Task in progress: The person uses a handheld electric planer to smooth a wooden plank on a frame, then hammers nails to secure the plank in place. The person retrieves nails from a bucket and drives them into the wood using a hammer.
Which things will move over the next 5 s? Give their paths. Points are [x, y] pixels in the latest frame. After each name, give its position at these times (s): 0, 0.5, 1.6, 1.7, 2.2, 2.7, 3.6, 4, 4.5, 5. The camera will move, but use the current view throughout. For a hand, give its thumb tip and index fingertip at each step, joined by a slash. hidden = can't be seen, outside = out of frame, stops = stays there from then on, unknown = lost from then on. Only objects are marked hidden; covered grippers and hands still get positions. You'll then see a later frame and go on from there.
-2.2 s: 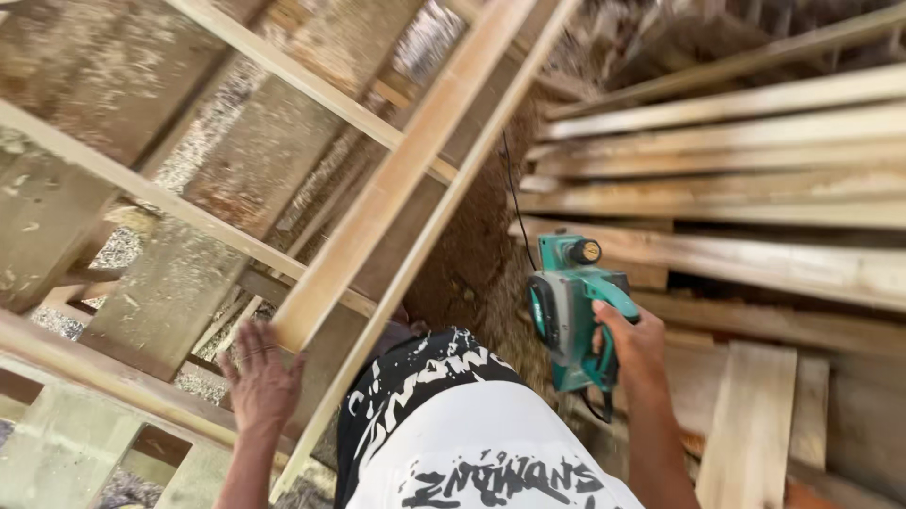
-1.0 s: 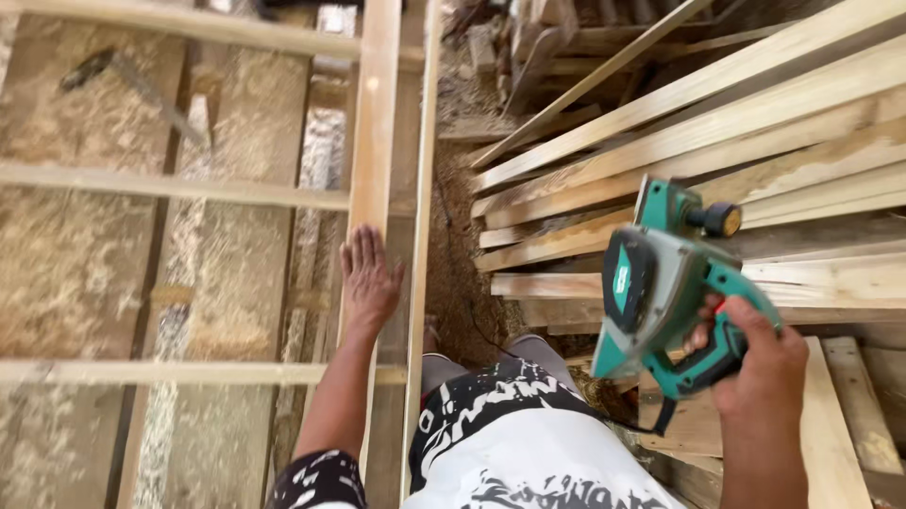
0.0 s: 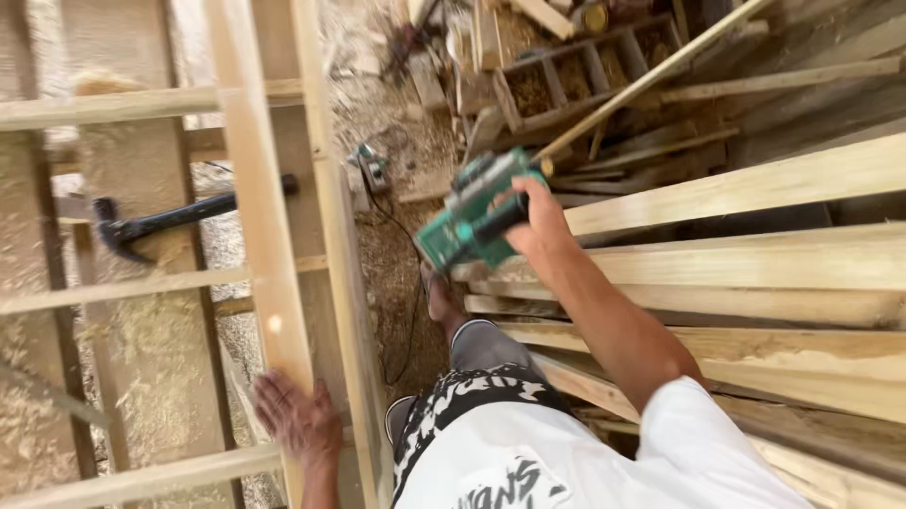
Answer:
teal electric planer: [481, 215] [572, 71] [561, 65] [561, 65] [561, 65] [561, 65] [561, 65] [561, 65] [561, 65] hidden
long planed wooden plank: [269, 283] [269, 283] [269, 283] [269, 283] [269, 283] [269, 283] [269, 283] [269, 283] [353, 296] [368, 319]
left hand: [318, 380]/[266, 371] [312, 384]/[258, 384] [329, 401]/[285, 402] outside [302, 428]/[252, 476] outside [321, 473]/outside [324, 476]/outside [333, 338]/[302, 354] [319, 341]/[322, 347]
right hand: [517, 187]/[520, 191] [591, 38]/[594, 41] [547, 203]/[548, 196] [533, 185]/[530, 176] [324, 274]/[303, 254] [336, 342]/[301, 311] [332, 274]/[277, 277] outside [290, 161]/[249, 155] [299, 151]/[283, 130]

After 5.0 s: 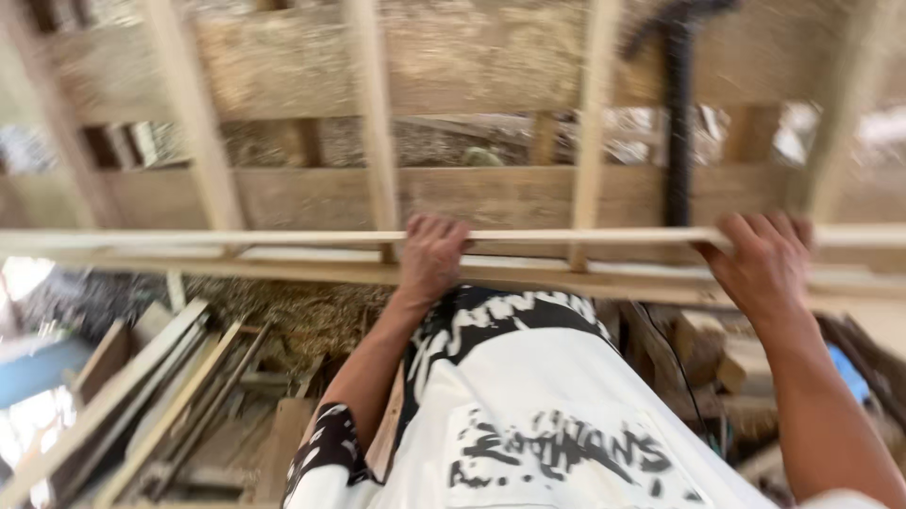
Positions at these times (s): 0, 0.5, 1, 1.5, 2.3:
long planed wooden plank: [481, 236] [451, 208] [460, 211] [448, 216] [442, 234]
left hand: [473, 237]/[465, 236] [406, 231]/[408, 219] [411, 216]/[405, 200] [386, 214]/[374, 202] [346, 230]/[339, 225]
right hand: [694, 245]/[726, 239] [625, 227]/[652, 213] [546, 207]/[582, 195] [532, 200]/[579, 197] [528, 219]/[591, 177]

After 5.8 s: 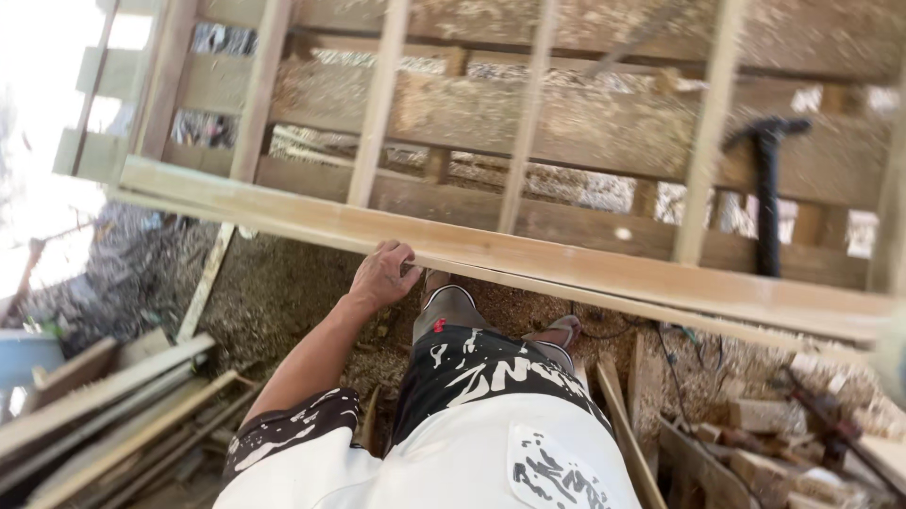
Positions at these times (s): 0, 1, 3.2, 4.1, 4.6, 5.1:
long planed wooden plank: [538, 260] [538, 260] [538, 260] [319, 208] [358, 227] [361, 229]
black claw hammer: [767, 181] hidden hidden [411, 205] stops
left hand: [414, 270]/[407, 261] [326, 198]/[325, 199] [259, 246]/[254, 205] [214, 219]/[223, 178] stops

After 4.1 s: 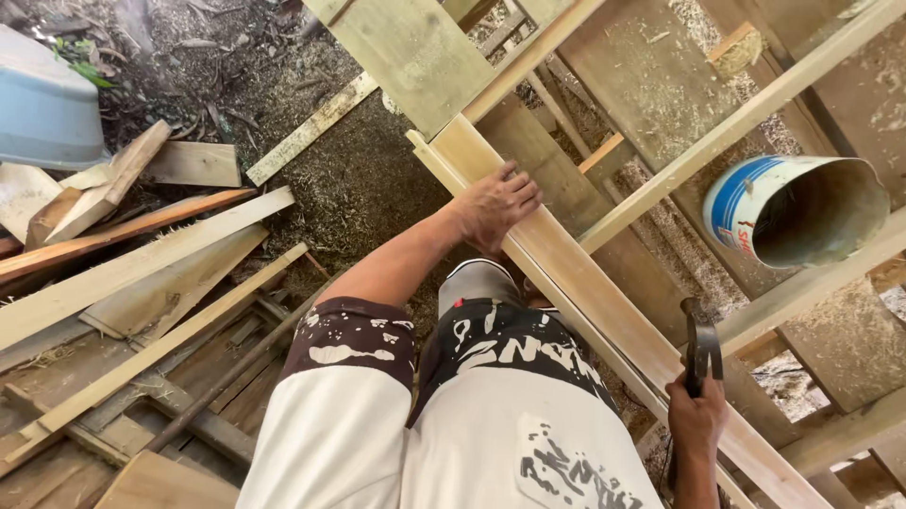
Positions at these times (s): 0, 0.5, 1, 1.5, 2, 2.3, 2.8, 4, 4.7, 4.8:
long planed wooden plank: [637, 336] [632, 351] [635, 356] [628, 361] [624, 363] [595, 341] [588, 340] [586, 340] [616, 371] [616, 371]
black claw hammer: [701, 365] [684, 346] [685, 342] [684, 350] [676, 340] [650, 322] [643, 314] [635, 316] [530, 219] [527, 217]
left hand: [498, 243]/[535, 193] [498, 245]/[537, 197] [497, 252]/[538, 198] [502, 270]/[535, 204] [497, 265]/[527, 202] [491, 265]/[524, 200] [494, 260]/[527, 209] [489, 256]/[523, 208] [472, 251]/[513, 195] [467, 252]/[515, 192]
right hand: [673, 374]/[682, 368] [660, 337]/[679, 351] [651, 335]/[665, 346] [653, 339]/[667, 349] [650, 338]/[665, 347] [628, 321]/[642, 335] [615, 310]/[630, 325] [611, 314]/[623, 324] [515, 249]/[537, 239] [519, 248]/[537, 236]

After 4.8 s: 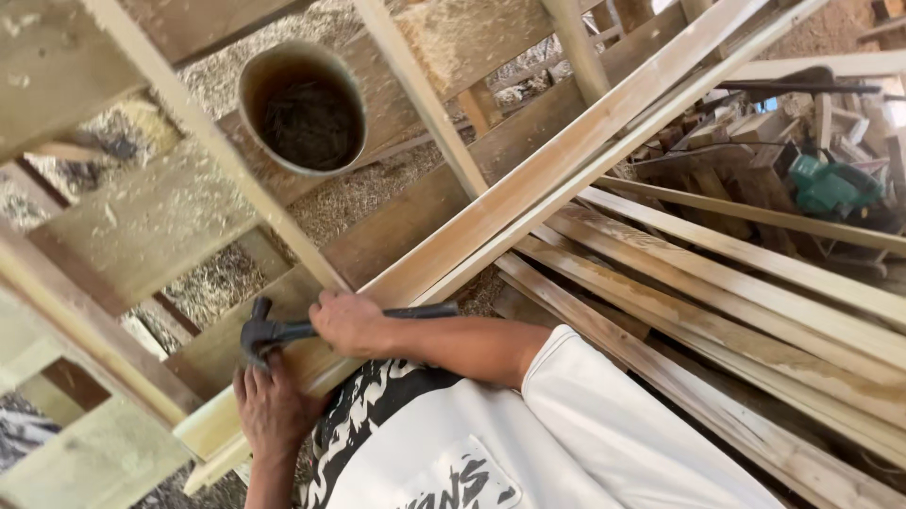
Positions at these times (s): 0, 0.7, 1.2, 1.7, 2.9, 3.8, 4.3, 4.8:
black claw hammer: [300, 331] [385, 323] [379, 335] [306, 331] [329, 278] [350, 273] [343, 269] [342, 268]
small metal nail: hidden hidden hidden [282, 144] [201, 438] [187, 424] [193, 419] hidden
left hand: [331, 393]/[270, 345] [320, 126]/[328, 127] [302, 148]/[305, 153] [271, 158]/[269, 153] [204, 413]/[195, 413] [182, 424]/[183, 420] [193, 420]/[192, 418] [306, 381]/[299, 371]
right hand: [333, 340]/[324, 318] [324, 338]/[311, 321] [321, 347]/[311, 332] [330, 340]/[322, 316] [349, 311]/[364, 277] [367, 309]/[377, 269] [364, 309]/[374, 269] [364, 302]/[374, 272]

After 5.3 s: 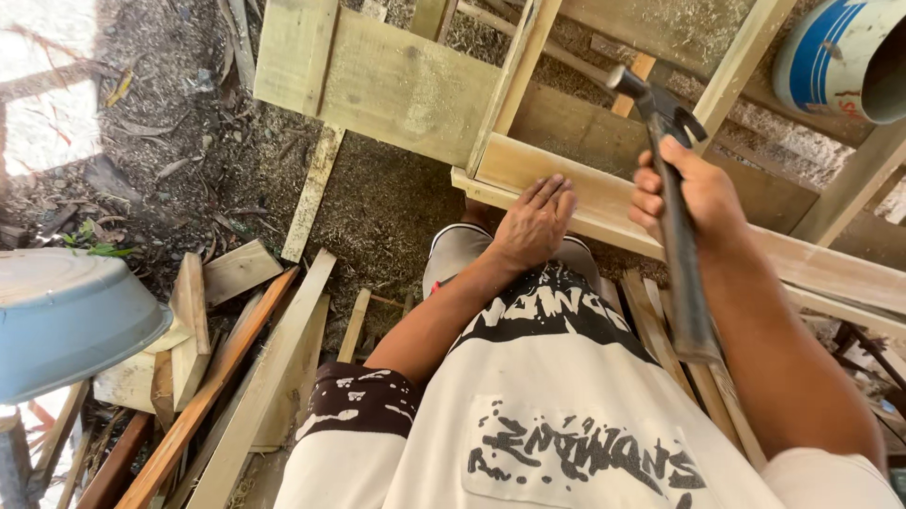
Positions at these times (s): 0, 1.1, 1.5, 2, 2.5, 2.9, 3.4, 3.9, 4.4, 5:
black claw hammer: [668, 177] [614, 206] [703, 187] [701, 198] [696, 195] [685, 188] [683, 187] [683, 185] [688, 188] [552, 191]
small metal nail: hidden hidden hidden hidden hidden [480, 153] [481, 149] [485, 148] [493, 150] [501, 144]
left hand: [564, 210]/[565, 194] [561, 220]/[567, 191] [561, 210]/[562, 197] [557, 214]/[559, 202] [554, 202]/[556, 194] [479, 154]/[479, 146] [479, 148]/[483, 139] [481, 148]/[486, 139] [488, 149]/[494, 142] [493, 150]/[502, 139]
right hand: [666, 142]/[645, 162] [599, 186]/[598, 195] [673, 198]/[697, 192] [674, 213]/[703, 205] [664, 209]/[695, 199] [660, 212]/[691, 195] [656, 212]/[688, 203] [658, 211]/[690, 202] [662, 209]/[692, 203] [549, 209]/[561, 206]

